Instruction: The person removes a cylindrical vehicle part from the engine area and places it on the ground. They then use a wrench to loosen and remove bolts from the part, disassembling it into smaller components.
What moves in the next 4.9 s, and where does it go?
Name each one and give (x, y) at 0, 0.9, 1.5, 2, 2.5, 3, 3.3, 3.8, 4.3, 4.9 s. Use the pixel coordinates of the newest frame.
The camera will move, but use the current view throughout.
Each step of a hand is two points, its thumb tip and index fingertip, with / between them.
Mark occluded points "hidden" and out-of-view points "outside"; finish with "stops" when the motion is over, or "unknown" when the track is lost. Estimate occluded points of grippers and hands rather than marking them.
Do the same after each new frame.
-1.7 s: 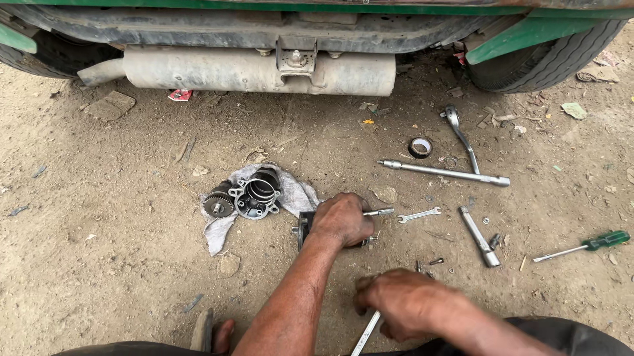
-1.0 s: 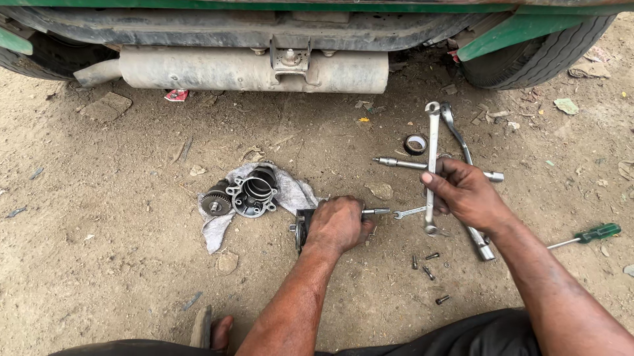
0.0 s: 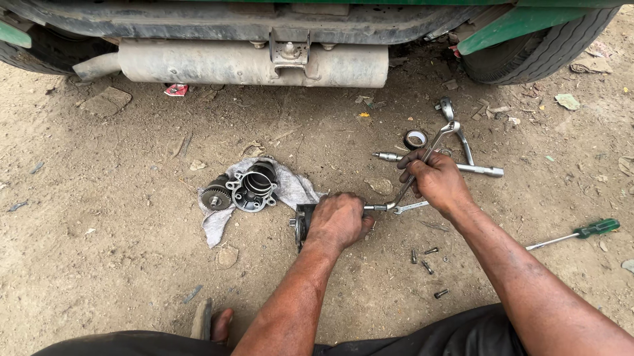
black cylindrical starter motor: (324, 224) (326, 223) (325, 217) (322, 213) (321, 217) (321, 215) (327, 211) (324, 238) (335, 214) (333, 216)
long offset ring wrench: (422, 165) (417, 191) (383, 281) (367, 272) (432, 183) (402, 228) (377, 260) (443, 207) (415, 172) (407, 178)
small steel socket bit: (375, 208) (374, 216) (373, 219) (364, 214) (370, 211) (368, 210) (373, 209) (382, 207) (376, 215) (365, 217)
left hand: (367, 223)/(355, 222) (352, 255)/(343, 222) (352, 257)/(338, 224) (348, 254)/(347, 219) (349, 254)/(348, 205) (349, 250)/(345, 202) (348, 251)/(349, 203) (340, 258)/(343, 220) (338, 238)/(359, 193) (359, 246)/(365, 201)
right hand: (409, 167)/(399, 171) (432, 166)/(443, 190) (375, 337)/(384, 329) (378, 259)/(372, 232) (380, 220)/(368, 216) (375, 224)/(361, 214) (385, 216)/(366, 209) (387, 215)/(378, 213) (384, 215)/(380, 219) (371, 218)/(375, 221)

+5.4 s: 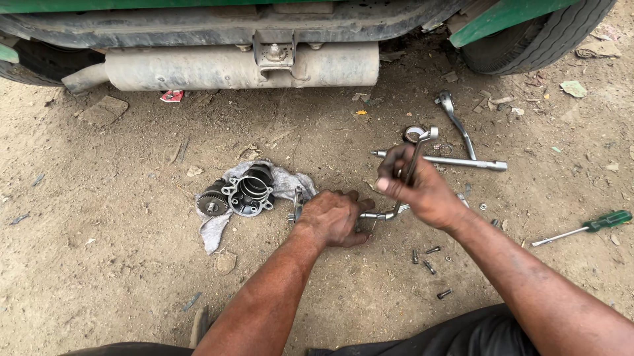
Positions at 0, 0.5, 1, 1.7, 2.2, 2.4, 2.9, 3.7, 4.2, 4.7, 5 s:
long offset ring wrench: (410, 172) (408, 196) (376, 270) (390, 160) (403, 174) (408, 176) (400, 177) (403, 182) (424, 178) (407, 174) (378, 279)
small steel socket bit: (372, 216) (369, 219) (370, 228) (364, 217) (362, 221) (359, 222) (350, 219) (351, 216) (366, 214) (357, 218) (358, 213)
left hand: (366, 244)/(367, 206) (345, 243)/(356, 213) (363, 249)/(378, 198) (366, 231)/(360, 225) (357, 256)/(364, 201) (356, 258)/(363, 204) (327, 252)/(338, 192) (328, 244)/(334, 217) (331, 244)/(337, 207) (335, 244)/(340, 209) (331, 241)/(337, 201)
right hand: (379, 185)/(385, 177) (390, 190)/(412, 208) (365, 297)/(380, 296) (375, 216)/(380, 209) (374, 229)/(379, 228) (372, 233)/(381, 231) (359, 230)/(368, 230) (365, 231)/(367, 231) (380, 217)/(376, 212) (371, 221)/(364, 218) (377, 225)/(352, 214)

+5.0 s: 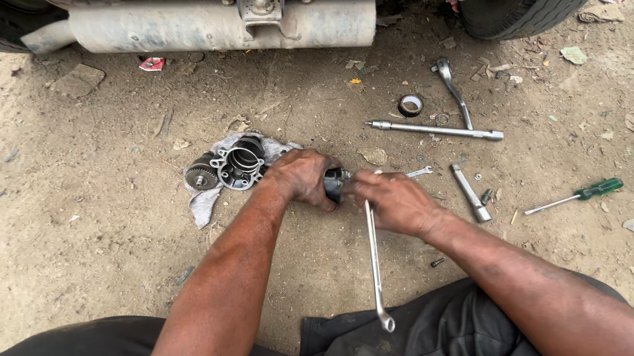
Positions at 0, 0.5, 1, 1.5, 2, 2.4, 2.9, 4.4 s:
black cylindrical starter motor: (319, 184) (321, 185) (318, 186) (319, 186) (319, 188) (304, 222) (323, 168) (325, 168)
long offset ring wrench: (374, 252) (374, 128) (372, 156) (387, 130) (385, 144) (397, 251) (409, 111) (394, 133)
small steel socket bit: (355, 188) (357, 180) (353, 187) (342, 193) (347, 191) (350, 190) (364, 169) (359, 173)
left hand: (328, 215)/(334, 175) (332, 214)/(336, 178) (330, 217)/(337, 180) (328, 218)/(337, 178) (331, 220)/(336, 182) (340, 228)/(334, 207) (337, 202)/(346, 153) (335, 199)/(349, 149)
right hand: (374, 199)/(349, 188) (364, 171)/(367, 179) (362, 179)/(355, 187) (352, 197)/(346, 197) (359, 187)/(356, 188) (376, 199)/(356, 198) (375, 167)/(372, 170) (370, 164)/(371, 174)

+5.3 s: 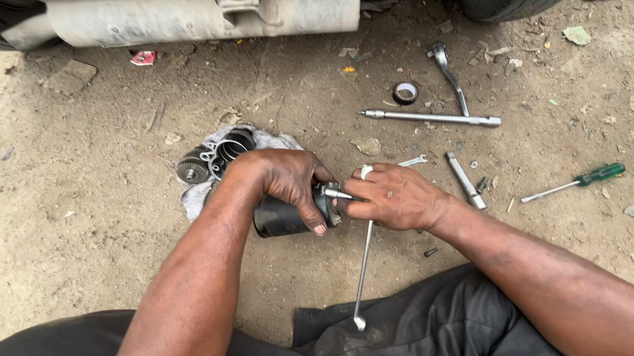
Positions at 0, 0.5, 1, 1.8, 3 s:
black cylindrical starter motor: (293, 213) (317, 176) (321, 166) (305, 203) (309, 175)
long offset ring wrench: (366, 252) (368, 126) (380, 134) (372, 230) (381, 229)
small steel socket bit: (338, 194) (345, 180) (359, 171) (342, 184) (356, 175)
left hand: (318, 236)/(327, 198) (324, 210)/(329, 175) (325, 191)/(340, 148) (328, 227)/(332, 194) (342, 188)/(346, 172)
right hand: (366, 203)/(351, 204) (353, 169)/(357, 180) (366, 160)/(359, 168) (349, 200)/(352, 193) (356, 183)/(358, 171)

